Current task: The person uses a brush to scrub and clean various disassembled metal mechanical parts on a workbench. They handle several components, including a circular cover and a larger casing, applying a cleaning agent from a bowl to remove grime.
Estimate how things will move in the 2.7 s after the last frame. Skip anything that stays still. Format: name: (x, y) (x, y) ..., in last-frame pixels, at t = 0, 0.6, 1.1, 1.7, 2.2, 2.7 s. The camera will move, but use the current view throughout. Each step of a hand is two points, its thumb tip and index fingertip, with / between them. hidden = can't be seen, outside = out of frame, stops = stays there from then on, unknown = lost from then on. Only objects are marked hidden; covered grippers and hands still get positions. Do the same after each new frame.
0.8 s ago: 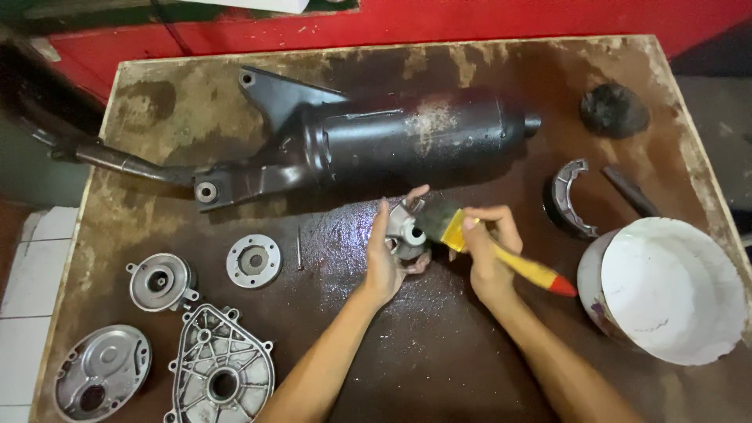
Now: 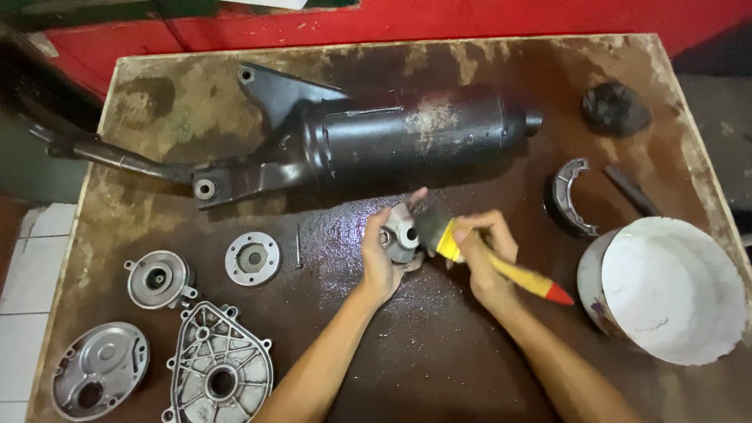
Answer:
right hand: (466, 234)/(466, 231) (453, 237)/(450, 232) stops

